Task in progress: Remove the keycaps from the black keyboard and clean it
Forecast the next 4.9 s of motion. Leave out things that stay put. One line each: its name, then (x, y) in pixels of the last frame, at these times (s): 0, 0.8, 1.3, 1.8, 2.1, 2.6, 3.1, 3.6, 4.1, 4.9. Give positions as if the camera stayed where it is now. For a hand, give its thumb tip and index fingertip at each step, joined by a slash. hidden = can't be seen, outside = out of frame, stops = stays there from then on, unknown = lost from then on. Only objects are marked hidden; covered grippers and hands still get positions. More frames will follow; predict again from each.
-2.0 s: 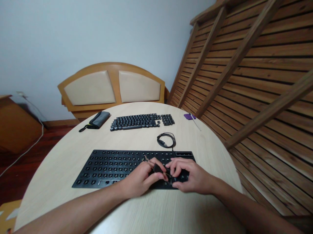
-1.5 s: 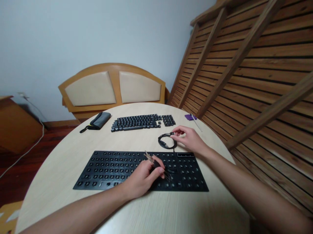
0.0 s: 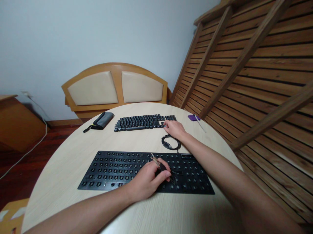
black-handled wire keycap puller: (162, 167) (162, 167) (162, 167) (166, 173) (171, 178) (172, 178) (172, 178) (163, 165) stops
black keycap: hidden hidden hidden hidden (179, 186) (181, 187) (182, 186) (181, 154) (169, 125) (167, 126)
left hand: (170, 170)/(169, 175) (170, 170)/(170, 175) (170, 171)/(169, 176) (174, 180)/(174, 181) (181, 186)/(178, 187) (182, 185)/(178, 190) (180, 185)/(179, 191) (170, 164)/(171, 170) (170, 166)/(170, 172) (171, 167)/(171, 173)
right hand: (166, 127)/(164, 125) (165, 127)/(163, 125) (167, 127)/(165, 124) (184, 169)/(181, 167) (186, 197)/(182, 186) (185, 192)/(183, 186) (185, 191)/(187, 188) (181, 157)/(180, 154) (171, 127)/(170, 125) (168, 127)/(167, 126)

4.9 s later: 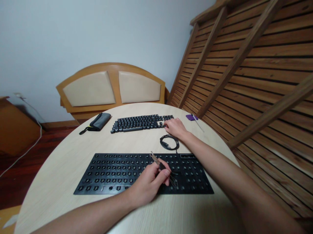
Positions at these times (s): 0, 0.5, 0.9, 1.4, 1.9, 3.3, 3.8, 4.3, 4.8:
black-handled wire keycap puller: (161, 166) (161, 166) (150, 156) (156, 150) (158, 146) (193, 124) (191, 125) stops
left hand: (170, 168)/(170, 174) (169, 167)/(169, 173) (156, 156)/(158, 156) (149, 149)/(150, 152) (155, 156)/(156, 156) (160, 170)/(160, 156) stops
right hand: (166, 127)/(165, 126) (165, 127)/(164, 125) (157, 162)/(151, 153) (165, 149)/(163, 146) (161, 146)/(159, 142) (193, 122)/(194, 122) (193, 124)/(192, 124) (185, 124)/(187, 128) (169, 137)/(175, 142)

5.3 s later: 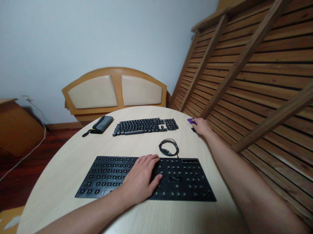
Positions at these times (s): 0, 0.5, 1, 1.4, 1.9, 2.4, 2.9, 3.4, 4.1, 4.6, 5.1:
purple cleaning cloth: (192, 121) (192, 121) (192, 121) (192, 121) (191, 122) (177, 120) (157, 159) (183, 152) (192, 162) (199, 165) (208, 183)
small white brush: (199, 127) (199, 127) (199, 127) (203, 134) (204, 135) (204, 137) stops
left hand: (160, 175)/(161, 161) (160, 175)/(161, 161) (160, 175)/(161, 161) (160, 175)/(161, 161) (161, 175)/(161, 161) (159, 167)/(157, 153) (156, 159)/(156, 159) (168, 206)/(166, 165) (166, 200)/(164, 163) unknown
right hand: (193, 124)/(192, 121) (193, 126)/(192, 125) (198, 128)/(196, 127) (199, 133)/(197, 132) (194, 123)/(191, 123) (181, 122)/(179, 120) (155, 165)/(156, 144) (182, 152)/(174, 148) (197, 161)/(184, 156) (202, 163)/(189, 158) (215, 184)/(197, 173)

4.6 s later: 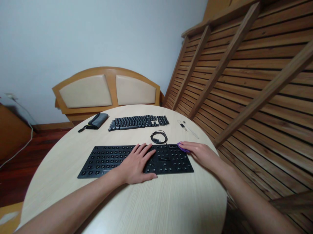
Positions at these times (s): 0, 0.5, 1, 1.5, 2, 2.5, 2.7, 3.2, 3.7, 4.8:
purple cleaning cloth: (183, 148) (189, 160) (186, 151) (191, 163) (183, 156) (189, 169) (194, 175) (190, 182) (178, 179) (171, 180)
right hand: (188, 150)/(177, 146) (197, 164)/(183, 157) (192, 154)/(182, 148) (198, 166)/(187, 161) (190, 159)/(180, 155) (199, 176)/(184, 167) (203, 179)/(191, 170) (196, 186)/(186, 178) (186, 181)/(174, 175) (172, 181)/(166, 176)

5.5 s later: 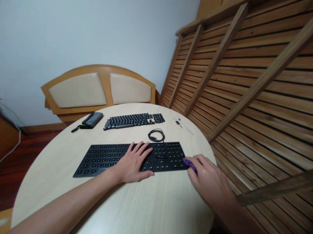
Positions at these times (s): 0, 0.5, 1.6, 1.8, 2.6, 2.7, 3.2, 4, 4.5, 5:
purple cleaning cloth: (190, 164) (171, 167) (189, 172) (186, 168) (158, 172) (159, 172) (177, 165) (162, 146) (178, 141) (164, 149)
right hand: (192, 165)/(187, 160) (174, 169)/(170, 167) (194, 173)/(189, 172) (187, 168)/(182, 161) (159, 173)/(154, 171) (161, 175)/(154, 171) (180, 167)/(173, 164) (165, 146)/(159, 146) (180, 141)/(174, 141) (163, 150)/(160, 149)

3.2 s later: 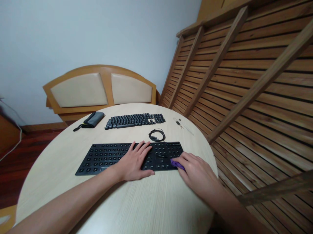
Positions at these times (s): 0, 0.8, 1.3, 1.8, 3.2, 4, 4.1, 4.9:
purple cleaning cloth: (178, 164) (163, 146) (178, 141) (164, 149) (177, 154) (179, 158) (187, 157) (184, 165)
right hand: (180, 166)/(173, 163) (165, 146)/(160, 146) (180, 141)/(175, 141) (164, 150)/(160, 149) (179, 154)/(175, 155) (184, 158)/(175, 159) (190, 157)/(183, 158) (185, 164)/(180, 163)

